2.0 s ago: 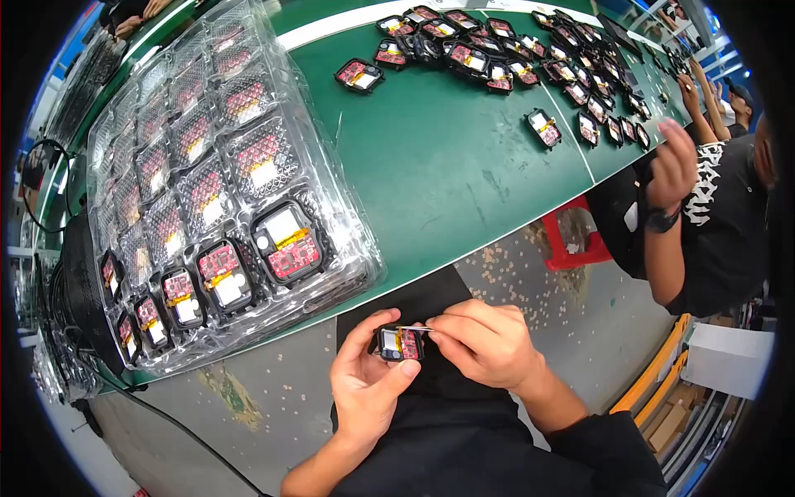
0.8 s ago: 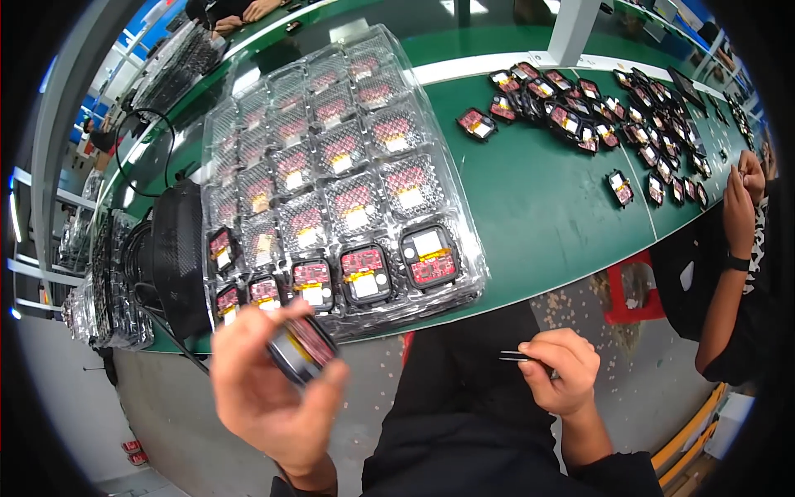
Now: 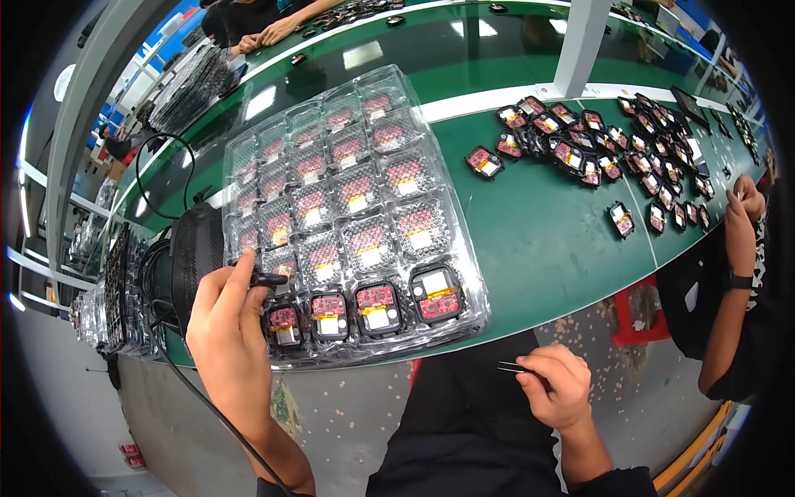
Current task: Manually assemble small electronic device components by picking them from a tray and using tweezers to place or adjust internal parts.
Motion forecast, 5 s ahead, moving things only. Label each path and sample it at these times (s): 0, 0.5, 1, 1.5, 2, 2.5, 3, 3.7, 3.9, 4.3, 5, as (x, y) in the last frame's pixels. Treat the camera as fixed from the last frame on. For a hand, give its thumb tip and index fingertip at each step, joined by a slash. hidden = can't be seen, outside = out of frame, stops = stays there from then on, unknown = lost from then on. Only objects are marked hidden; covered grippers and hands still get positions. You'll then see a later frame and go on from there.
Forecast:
metal tweezers: (514, 368) (516, 365) (506, 366) (520, 347) (589, 315) (607, 278) hidden hidden hidden hidden hidden
black watch case with red circuit board: (263, 277) (279, 269) (281, 266) hidden hidden hidden hidden (269, 277) stops
left hand: (261, 291)/(248, 257) (272, 288)/(271, 270) (277, 289)/(275, 274) (282, 287)/(271, 258) (289, 296)/(269, 249) (306, 311)/(263, 242) (312, 307)/(266, 236) (293, 363)/(244, 338) (290, 361)/(256, 339) (277, 356)/(257, 344) (283, 357)/(261, 349)
right hand: (516, 372)/(522, 362) (516, 371)/(524, 360) (510, 374)/(517, 360) (526, 357)/(528, 343) (583, 320)/(589, 303) (602, 280)/(613, 267) (602, 243)/(619, 234) (615, 239)/(628, 226) (618, 239)/(629, 227) stops

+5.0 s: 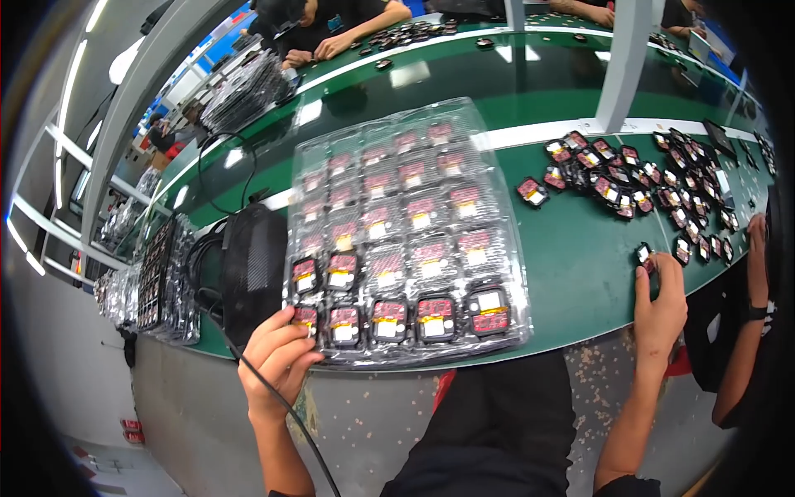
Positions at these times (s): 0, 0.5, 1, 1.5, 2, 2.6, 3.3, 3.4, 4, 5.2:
black watch case with red circuit board: (645, 257) (630, 271) (632, 304) (643, 329) (544, 376) (512, 402) (508, 400) (507, 400) (507, 398) (499, 407)
left hand: (325, 354)/(306, 344) (310, 388)/(260, 333) (321, 387)/(299, 371) (457, 410)/(451, 392) (505, 409)/(499, 360) (492, 410)/(492, 371) (503, 422)/(496, 375) (502, 422)/(496, 376) (506, 420)/(498, 376) (502, 431)/(489, 384)
right hand: (646, 271)/(656, 258) (625, 289)/(637, 280) (617, 324)/(642, 304) (617, 355)/(654, 325) (533, 401)/(540, 378) (518, 424)/(528, 373) (530, 401)/(535, 388) (530, 400)/(534, 387) (531, 402)/(535, 390) (519, 404)/(522, 392)

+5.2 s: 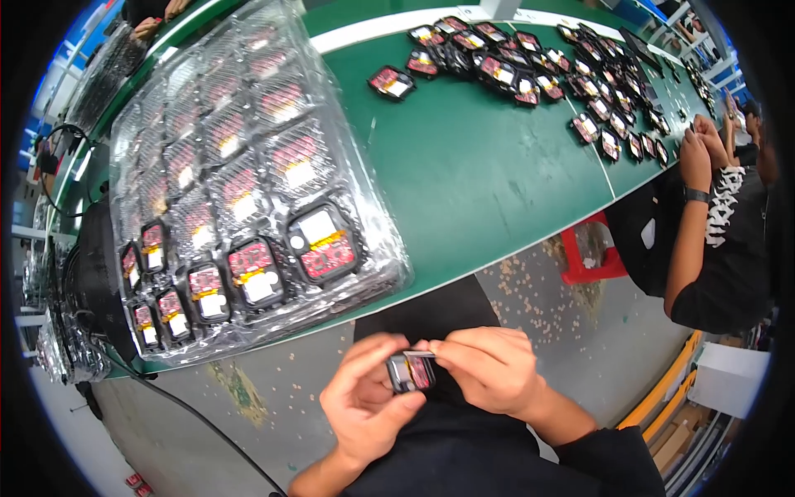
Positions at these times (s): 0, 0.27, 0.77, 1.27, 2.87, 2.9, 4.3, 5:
metal tweezers: (422, 354) (476, 331) (476, 329) (503, 272) (457, 337) (458, 341) (444, 342) (446, 346)
black watch case with red circuit board: (411, 372) (354, 412) (169, 241) (180, 222) (189, 219) stops
black watch case with red circuit board: (584, 128) (584, 128) (584, 128) (584, 128) (425, 357) (425, 359) hidden (436, 361)
left hand: (426, 398)/(391, 343) (405, 441)/(316, 398) (197, 241)/(164, 237) (183, 245)/(177, 229) (445, 393)/(410, 310) (450, 398)/(412, 313) unknown
right hand: (441, 355)/(439, 343) (472, 337)/(479, 324) (473, 334)/(480, 322) (515, 280)/(524, 258) (473, 343)/(470, 317) (474, 346)/(471, 320) (463, 347)/(467, 330) (460, 350)/(465, 338)

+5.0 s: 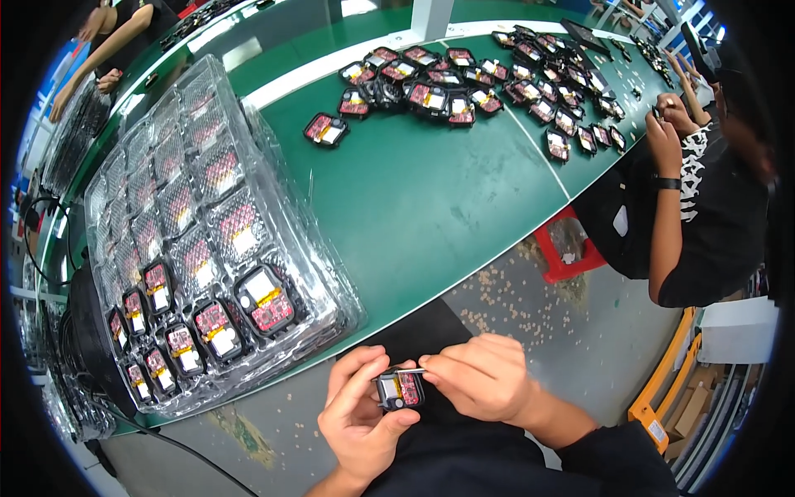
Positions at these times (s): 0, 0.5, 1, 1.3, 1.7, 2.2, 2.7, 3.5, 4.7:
metal tweezers: (412, 370) (447, 350) (454, 343) (444, 335) (492, 253) (530, 173) (504, 229) (428, 357) (472, 341)
black watch case with red circuit board: (400, 388) (402, 403) (181, 284) (204, 256) (183, 248) (191, 260) stops
black watch case with red circuit board: (556, 145) (556, 145) (556, 145) (556, 145) (556, 145) (535, 162) (462, 300) (409, 384) (376, 433)
left hand: (422, 415)/(381, 354) (437, 434)/(395, 382) (202, 276)/(173, 273) (184, 269)/(175, 252) (170, 274)/(174, 250) (181, 286)/(185, 263) (194, 368)/(188, 345) (431, 432)/(391, 336) outside/(366, 395)
right hand: (429, 372)/(429, 361) (450, 352)/(451, 339) (456, 350)/(462, 331) (453, 342)/(458, 319) (537, 217)/(548, 198) (529, 178)/(543, 171) (451, 336)/(477, 276) (441, 358)/(444, 342) (466, 346)/(470, 325)

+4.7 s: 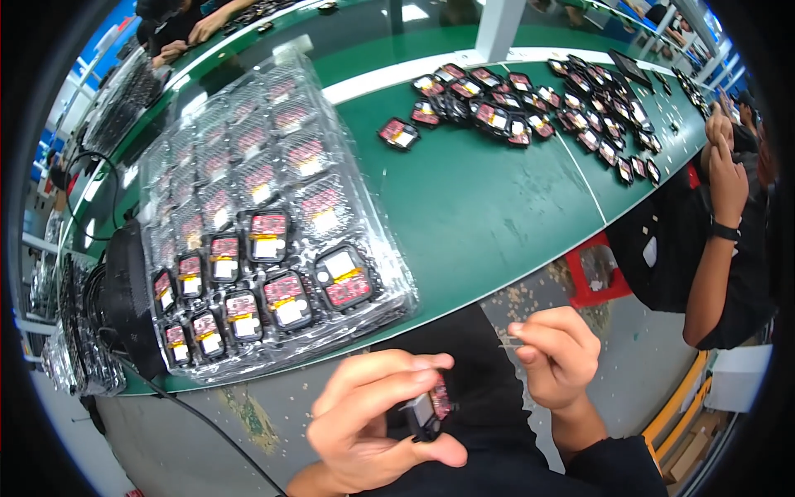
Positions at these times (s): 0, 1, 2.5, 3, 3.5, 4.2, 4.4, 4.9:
metal tweezers: (511, 340) (466, 196) (449, 199) (446, 201) (447, 202) (445, 207) (449, 208) (459, 202)
black watch case with red circuit board: (429, 408) (320, 204) stops
left hand: (469, 481)/(424, 372) (334, 239)/(311, 220) unknown
right hand: (504, 345)/(511, 326) (471, 200)/(470, 192) (463, 205)/(462, 198) (464, 206)/(463, 198) (461, 211)/(460, 199) (459, 216)/(455, 204) (464, 217)/(460, 205) (460, 214)/(462, 191)

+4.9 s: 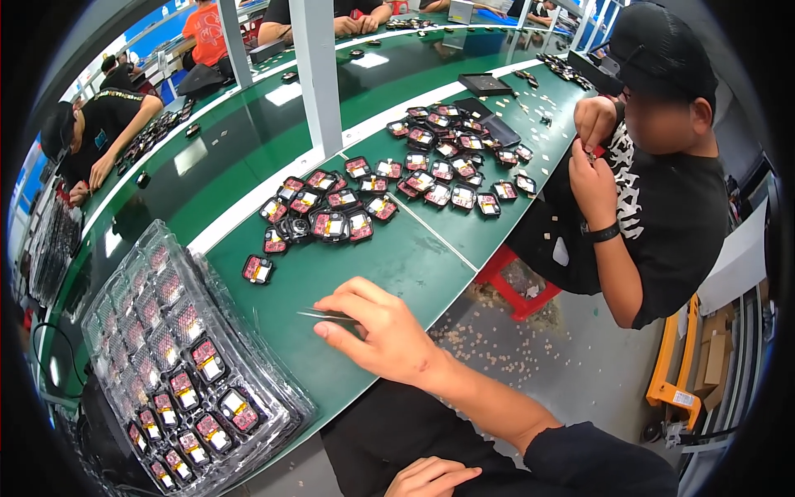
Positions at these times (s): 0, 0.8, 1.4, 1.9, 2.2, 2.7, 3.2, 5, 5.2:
metal tweezers: (320, 316) (391, 290) (412, 461) (375, 426) (382, 428) (378, 431) (371, 434) hidden (316, 332)
black watch case with red circuit board: (359, 225) (385, 277) (363, 458) (356, 445) (362, 442) (356, 447) (349, 451) (107, 405) (103, 415)
left hand: (454, 484)/(475, 471) (422, 471)/(440, 463) (373, 478)/(342, 426) (376, 475)/(343, 418) (383, 471)/(351, 417) (377, 474)/(349, 417) (356, 472)/(336, 418) (122, 404)/(109, 401) (114, 406)/(105, 408)
right hand: (325, 325)/(321, 305) (390, 293)/(403, 281) (387, 475)/(390, 444) (390, 426)/(390, 415) (396, 427)/(395, 417) (391, 430)/(391, 420) (391, 431)/(385, 422) (355, 328)/(351, 320) (332, 337)/(331, 328)

